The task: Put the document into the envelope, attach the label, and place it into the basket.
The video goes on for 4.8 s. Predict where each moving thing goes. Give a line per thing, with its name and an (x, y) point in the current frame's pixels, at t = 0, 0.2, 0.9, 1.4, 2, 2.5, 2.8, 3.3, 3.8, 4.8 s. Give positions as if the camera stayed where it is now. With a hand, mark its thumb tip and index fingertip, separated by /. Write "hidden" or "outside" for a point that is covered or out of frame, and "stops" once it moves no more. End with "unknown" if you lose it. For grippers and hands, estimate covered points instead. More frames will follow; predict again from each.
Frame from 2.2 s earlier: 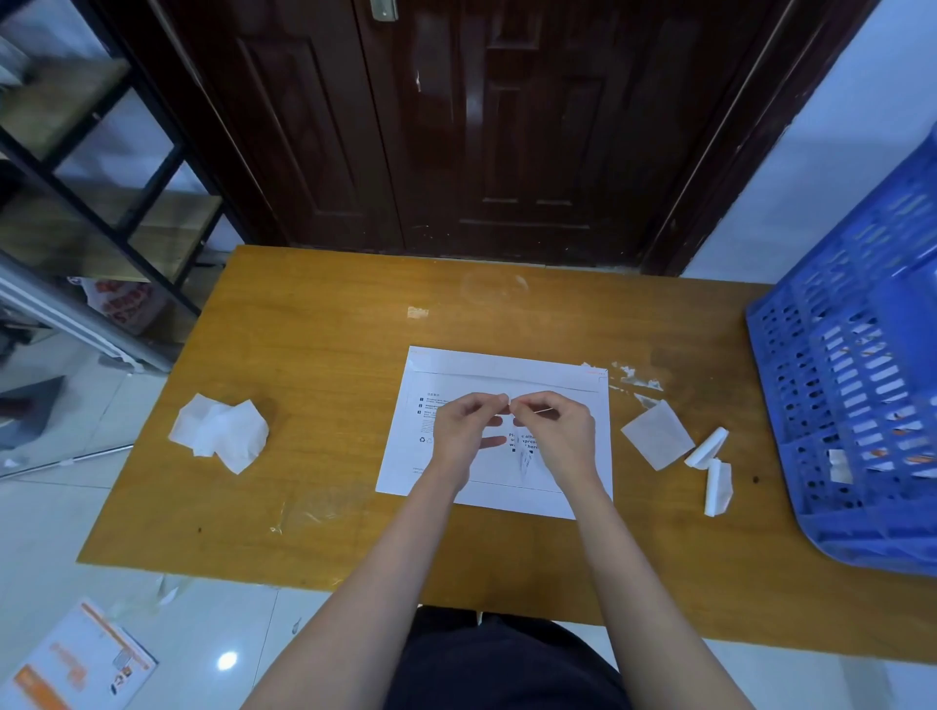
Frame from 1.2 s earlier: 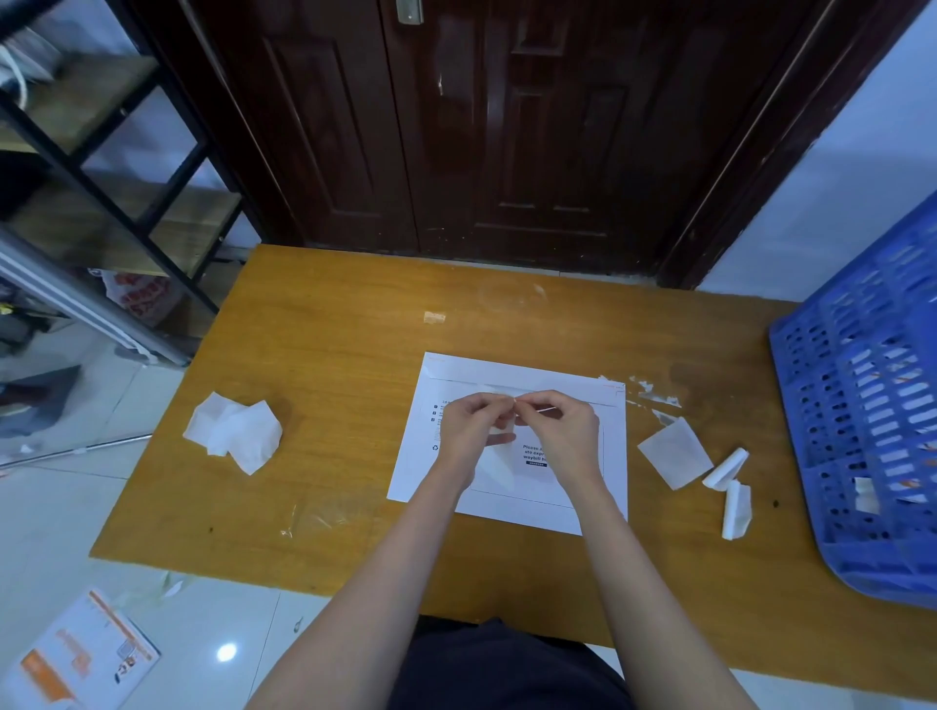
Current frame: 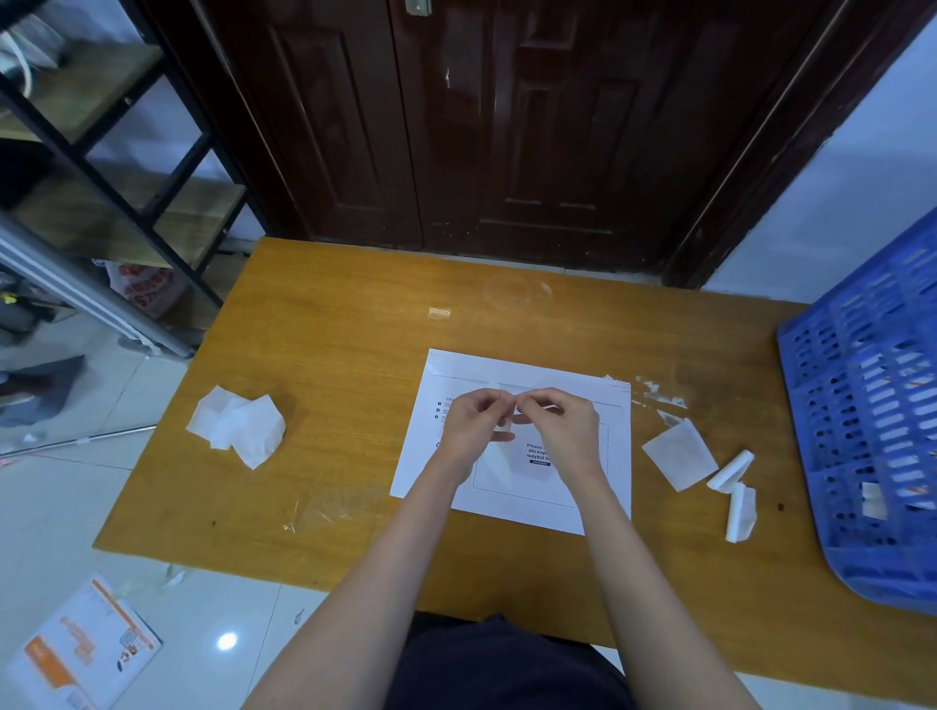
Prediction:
printed shipping label: (502, 451) (501, 450) (537, 398) (543, 411) (555, 400) (570, 384) (592, 367) (545, 368) (523, 420) (550, 456)
translucent label backing paper: hidden hidden (509, 398) (530, 416) (520, 416) (477, 405) (379, 416) (359, 459) stops
left hand: (508, 399)/(519, 408) (507, 399)/(519, 408) (491, 400)/(507, 401) (534, 384)/(514, 395) (508, 402)/(507, 400) (438, 407)/(433, 407) (409, 408)/(381, 425) (468, 384)/(481, 402) (521, 422)/(518, 423) (530, 438)/(519, 454)
right hand: (524, 402)/(515, 405) (521, 401)/(515, 406) (559, 405)/(562, 402) (567, 399)/(556, 398) (583, 396)/(575, 393) (619, 392)/(602, 382) (617, 372)/(605, 368) (563, 368)/(558, 376) (555, 449)/(554, 433) (566, 452)/(572, 462)

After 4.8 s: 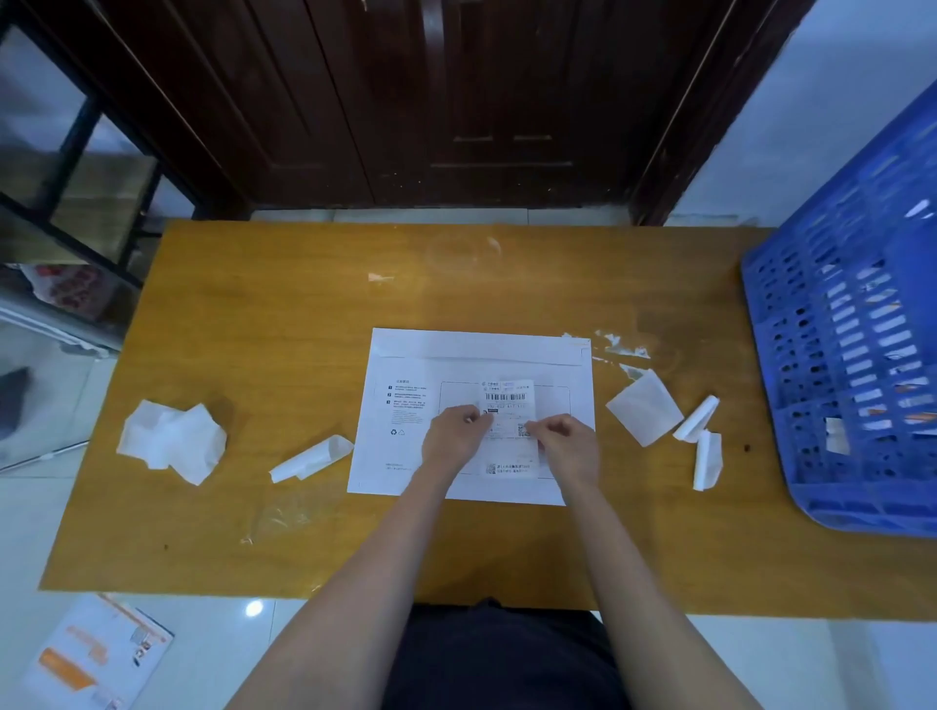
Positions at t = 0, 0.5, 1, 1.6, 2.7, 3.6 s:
left hand: (487, 414)/(476, 434) (489, 416)/(482, 428) (484, 422)/(476, 432) (483, 425)/(479, 434) (480, 405)/(488, 379) (495, 465)/(446, 433)
right hand: (525, 423)/(533, 432) (526, 418)/(533, 426) (526, 419)/(533, 429) (527, 422)/(532, 431) (536, 416)/(527, 386) (512, 472)/(554, 462)

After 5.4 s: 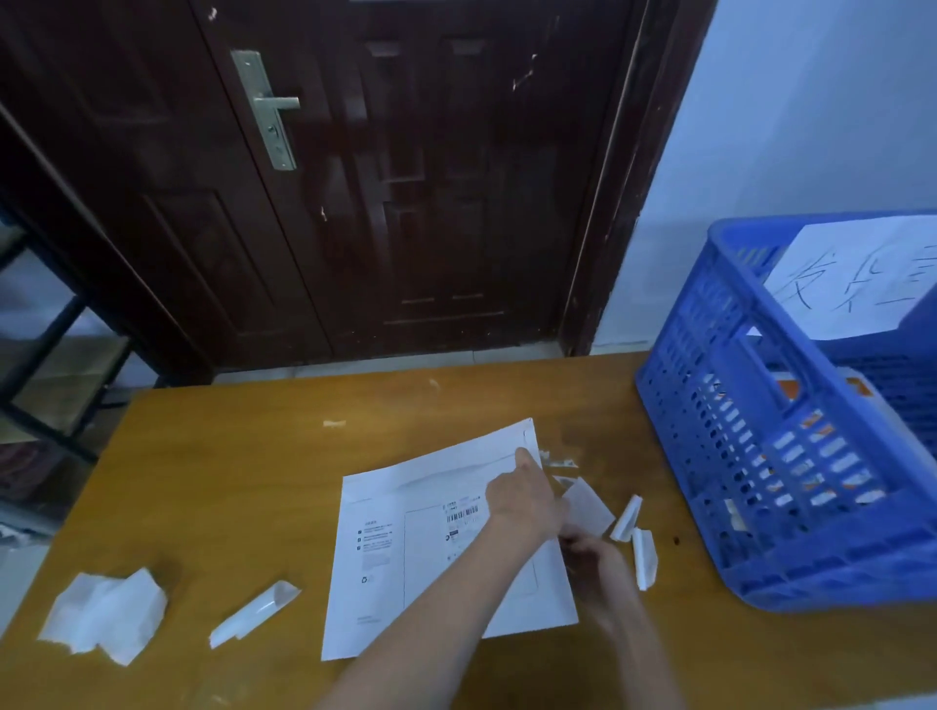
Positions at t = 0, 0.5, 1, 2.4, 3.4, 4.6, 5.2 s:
white and orange courier envelope: (442, 539) (487, 533) (408, 495) (464, 503) (708, 427) (930, 348) (835, 416)
printed shipping label: (467, 531) (493, 570) hidden hidden hidden hidden hidden
left hand: (551, 492)/(512, 444) (536, 435)/(504, 411) (329, 429)/(336, 419) (371, 498)/(357, 504) (546, 385)/(533, 362) (838, 331)/(802, 312) (768, 413)/(746, 410)

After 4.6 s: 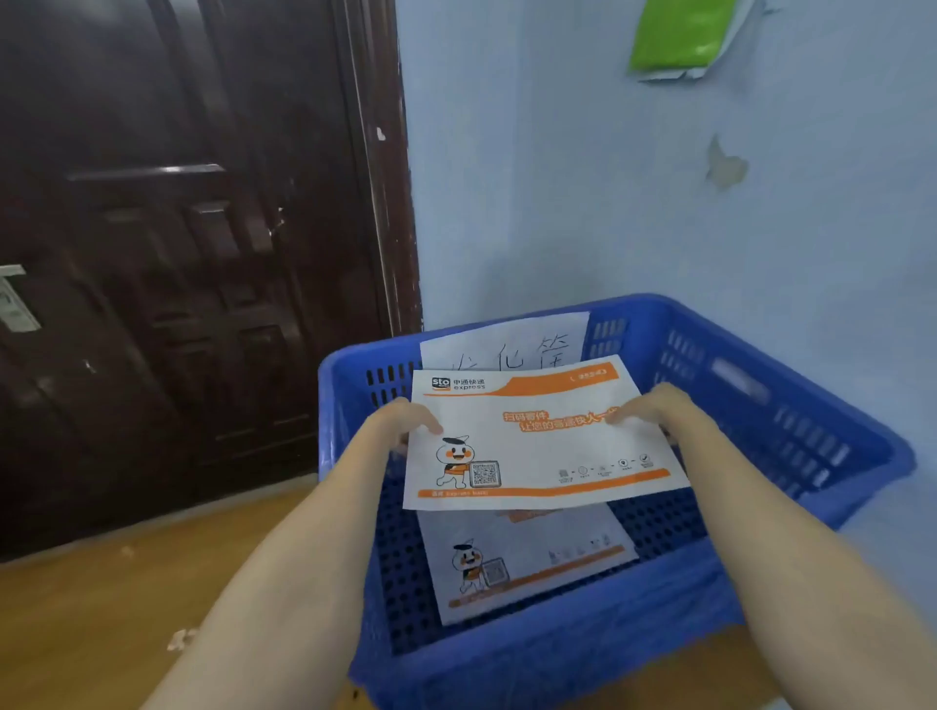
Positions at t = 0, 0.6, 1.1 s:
white and orange courier envelope: (533, 435) (527, 500) (522, 522)
left hand: (437, 437)/(423, 421) (448, 518)/(439, 516) (438, 545)/(426, 543)
right hand: (602, 422)/(640, 407) (579, 483)/(598, 472) (573, 507)/(592, 502)

